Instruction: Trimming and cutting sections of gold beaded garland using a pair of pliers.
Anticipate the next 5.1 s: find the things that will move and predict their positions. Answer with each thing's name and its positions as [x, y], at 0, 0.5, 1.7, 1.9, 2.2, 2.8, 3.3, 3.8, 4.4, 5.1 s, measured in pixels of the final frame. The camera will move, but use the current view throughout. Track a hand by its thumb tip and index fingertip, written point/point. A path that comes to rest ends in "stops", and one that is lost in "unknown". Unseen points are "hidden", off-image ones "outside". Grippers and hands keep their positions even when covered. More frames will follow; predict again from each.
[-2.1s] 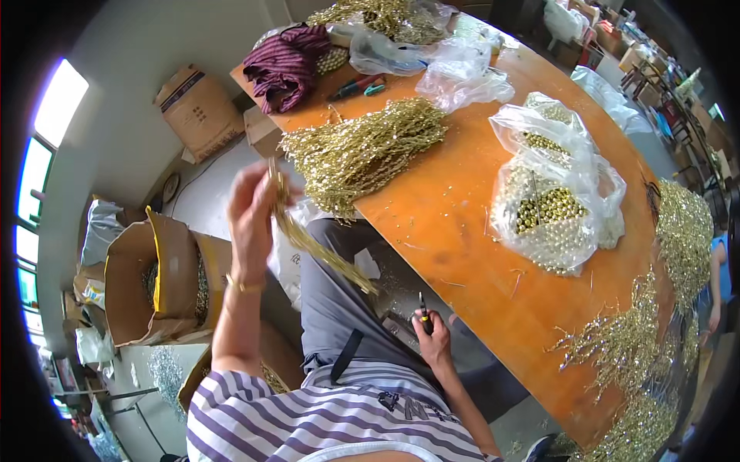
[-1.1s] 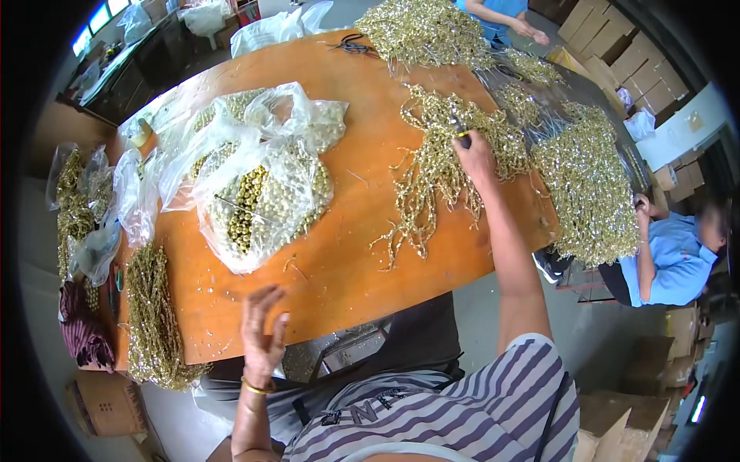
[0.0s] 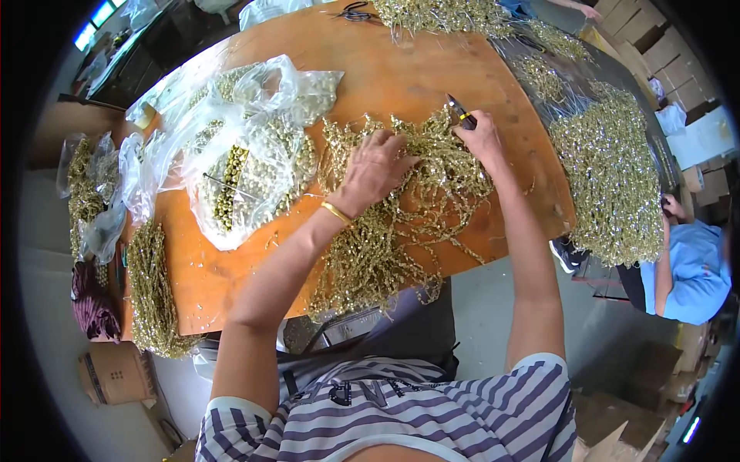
black and yellow cutting pliers: [461, 113] [532, 122] [493, 115] [512, 93] [378, 210] [458, 128] [427, 133] [399, 157] [365, 357] [300, 337]
gold beaded garland bundle: [364, 237] [356, 249] [363, 238] [363, 226] [343, 243] [287, 216] [203, 343] [224, 320] [278, 352] [272, 353]
gold beaded garland bundle: hidden hidden [407, 173] [407, 173] [407, 173] [407, 173] [407, 173] [389, 205] [360, 224] [360, 224]
loose tangle of gold garland: [453, 167] [457, 174] [501, 181] [495, 171] [506, 172] stops
left hand: [410, 160]/[403, 140] [384, 203]/[386, 180] [309, 130]/[308, 118] [308, 128]/[310, 115] [287, 145]/[305, 135] [156, 144]/[166, 124] [87, 408]/[61, 367] [107, 413]/[97, 396] [257, 338]/[269, 330] [259, 344]/[262, 328]
right hand: [456, 125]/[470, 120] [528, 122]/[542, 118] [487, 125]/[503, 121] [491, 95]/[514, 88] [367, 226]/[363, 222] [435, 144]/[438, 132] [419, 144]/[430, 140] [397, 168]/[402, 150] [364, 370]/[361, 350] [308, 344]/[297, 323]

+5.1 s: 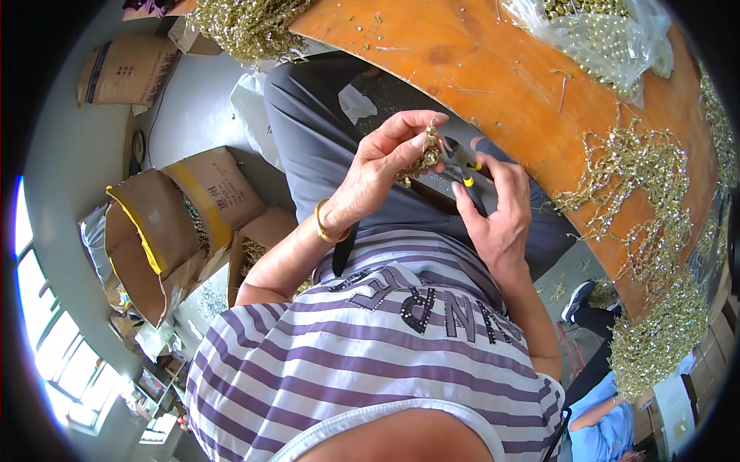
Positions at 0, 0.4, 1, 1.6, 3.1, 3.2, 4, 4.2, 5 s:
black and yellow cutting pliers: [466, 173] [458, 167] [449, 165] [445, 160] [417, 143] [416, 143] [411, 146] [413, 145] [424, 151]
gold beaded garland bundle: [421, 158] [419, 162] [415, 167] [411, 156] [391, 151] stops
left hand: [424, 136]/[442, 122] [426, 148]/[437, 126] [423, 138]/[438, 124] [407, 138]/[423, 117] [394, 122]/[397, 116] [393, 122]/[397, 115] [392, 122]/[398, 115] [393, 125]/[397, 115] [398, 127]/[406, 121]
right hand: [464, 188]/[485, 160] [460, 181]/[480, 151] [445, 182]/[452, 162] [442, 176]/[467, 148] [414, 154]/[422, 151] [413, 153]/[421, 150] [402, 155]/[403, 158] [405, 156]/[410, 155] [419, 163]/[429, 174]

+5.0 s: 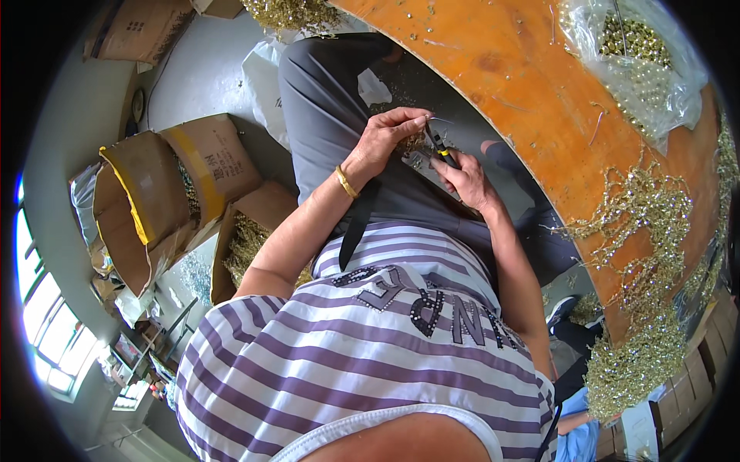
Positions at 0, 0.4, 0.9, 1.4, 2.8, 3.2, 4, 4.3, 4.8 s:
black and yellow cutting pliers: [442, 149] [457, 141] [447, 145] [451, 169] [659, 207] [638, 186] [662, 215] [689, 209] [700, 202]
gold beaded garland bundle: [412, 143] [405, 135] [408, 145] [421, 144] [443, 156] [465, 185] [621, 209] [585, 155] [612, 167]
gold beaded garland bundle: [636, 210] [636, 210] [636, 210] [636, 210] [625, 203] [599, 194] [609, 200] [614, 196] [617, 204]
left hand: [421, 120]/[429, 116] [413, 109]/[419, 101] [393, 107]/[403, 107] [412, 112]/[432, 107] [437, 118]/[450, 115] [471, 154]/[478, 158] [665, 217]/[658, 219] [675, 162]/[673, 164] [703, 148]/[704, 149]
right hand: [435, 161]/[443, 173] [447, 149]/[458, 149] [435, 155]/[441, 150] [444, 180]/[460, 161] [650, 208]/[653, 217] [641, 197]/[649, 198] [651, 217]/[660, 221] [676, 212]/[681, 224] [676, 204]/[682, 194]

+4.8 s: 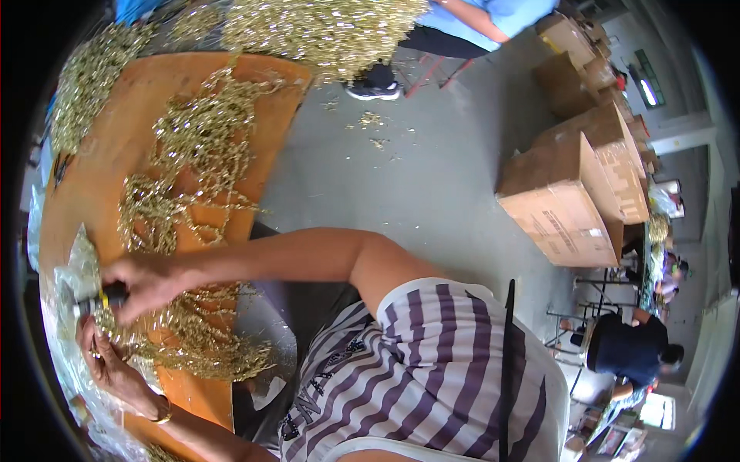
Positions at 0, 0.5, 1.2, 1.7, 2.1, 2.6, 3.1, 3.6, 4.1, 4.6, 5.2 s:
black and yellow cutting pliers: [102, 299] [109, 306] [126, 252] [129, 202] [257, 401] [258, 407] [265, 402] [265, 405] [272, 401] [282, 387] [259, 396]
gold beaded garland bundle: [179, 352] [192, 355] [183, 364] outside [281, 419] [290, 412] [288, 414] [290, 410] [291, 404] [298, 383] [297, 392]
gold beaded garland bundle: [185, 323] [195, 346] [167, 358] outside [274, 444] [283, 436] [281, 437] [284, 430] [286, 420] [296, 392] [295, 402]
left hand: [96, 335]/[92, 320] [104, 339]/[89, 324] [128, 367]/[124, 357] outside [251, 447]/[242, 431] [257, 435]/[248, 425] [257, 438]/[245, 428] [260, 435]/[248, 427] [267, 429]/[257, 425] [274, 407]/[273, 405] [281, 416]/[280, 414]
right hand: [131, 327]/[120, 304] [125, 347]/[122, 329] [137, 266]/[132, 251] [131, 210]/[125, 192] [267, 403]/[246, 400] [264, 404]/[243, 404] [276, 409]/[269, 404] [274, 408]/[257, 403] [277, 398]/[262, 400] [291, 391]/[290, 382] [263, 406]/[261, 401]

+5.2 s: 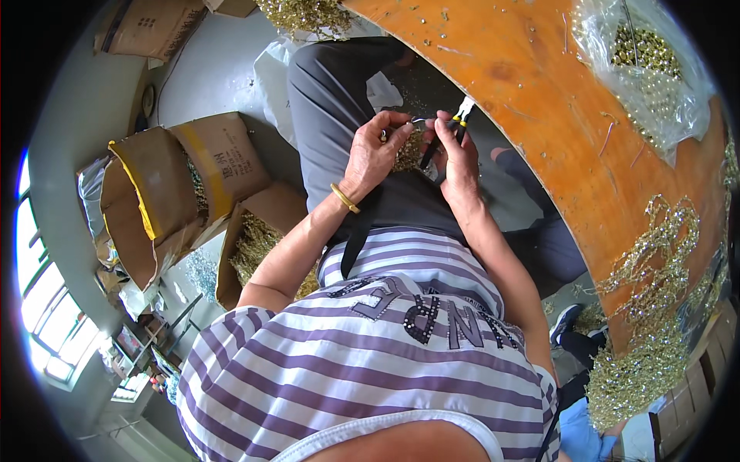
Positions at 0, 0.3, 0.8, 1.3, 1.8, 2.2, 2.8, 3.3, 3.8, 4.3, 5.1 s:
black and yellow cutting pliers: [454, 125] [458, 126] [450, 129] [473, 135] [478, 143] [462, 133] [438, 155] [534, 235] [677, 270] [702, 235] [694, 196]
gold beaded garland bundle: [408, 150] [404, 154] [408, 149] [422, 157] [411, 156] [406, 142] outside outside hidden hidden hidden
gold beaded garland bundle: [408, 150] [404, 154] [408, 149] [422, 157] [411, 156] [406, 142] outside outside hidden hidden hidden
thin gold beaded garland bundle: [653, 245] [653, 245] [653, 245] [653, 245] [653, 245] [653, 245] [653, 245] [653, 245] [653, 245] [658, 237] [679, 256]
left hand: [409, 129]/[406, 124] [413, 126]/[412, 131] [412, 115]/[417, 120] [439, 139]/[439, 135] [409, 109]/[431, 120] [390, 97]/[421, 109] unknown
right hand: [441, 122]/[439, 114] [439, 126]/[441, 120] [429, 137]/[433, 131] [451, 138]/[456, 133] [466, 142]/[468, 142] [445, 141]/[448, 144] [434, 162]/[439, 155] [519, 246]/[530, 228] [672, 267]/[669, 274] [693, 234]/[691, 240] [684, 196]/[682, 185]

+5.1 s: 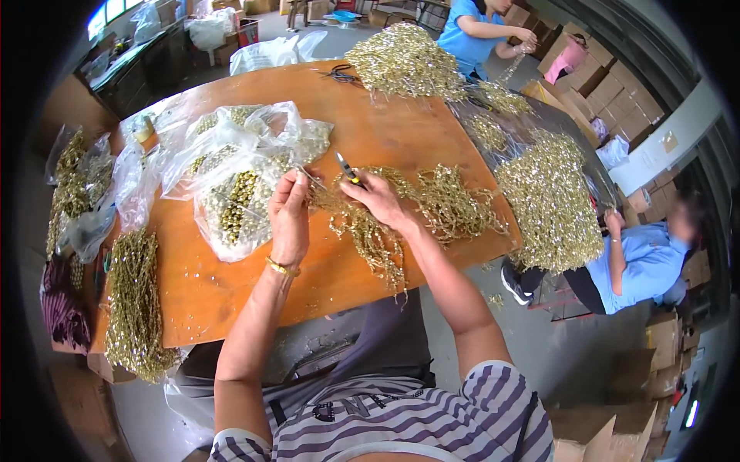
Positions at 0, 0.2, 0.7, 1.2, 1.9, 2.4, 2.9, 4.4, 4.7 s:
black and yellow cutting pliers: [350, 174] [370, 185] [434, 142] [333, 371] [279, 350] [280, 349] [281, 354] [272, 353] [270, 369]
thin gold beaded garland bundle: [361, 219] [315, 207] [196, 287] [269, 331] [262, 352] [263, 352] [263, 358] [254, 378] [252, 378]
left hand: [305, 176]/[315, 173] [269, 168]/[281, 156] [135, 284]/[157, 250] [245, 348]/[262, 343] [242, 359]/[245, 348] [243, 357]/[245, 346] [246, 358]/[247, 345] [236, 372]/[237, 365] [232, 375]/[233, 366]
right hand: [344, 190]/[343, 186] [368, 191]/[373, 189] [421, 143]/[420, 144] [338, 389]/[325, 376] [291, 358]/[279, 337] [291, 358]/[279, 335] [290, 364]/[280, 342] [278, 368]/[278, 359] [276, 376]/[269, 359]

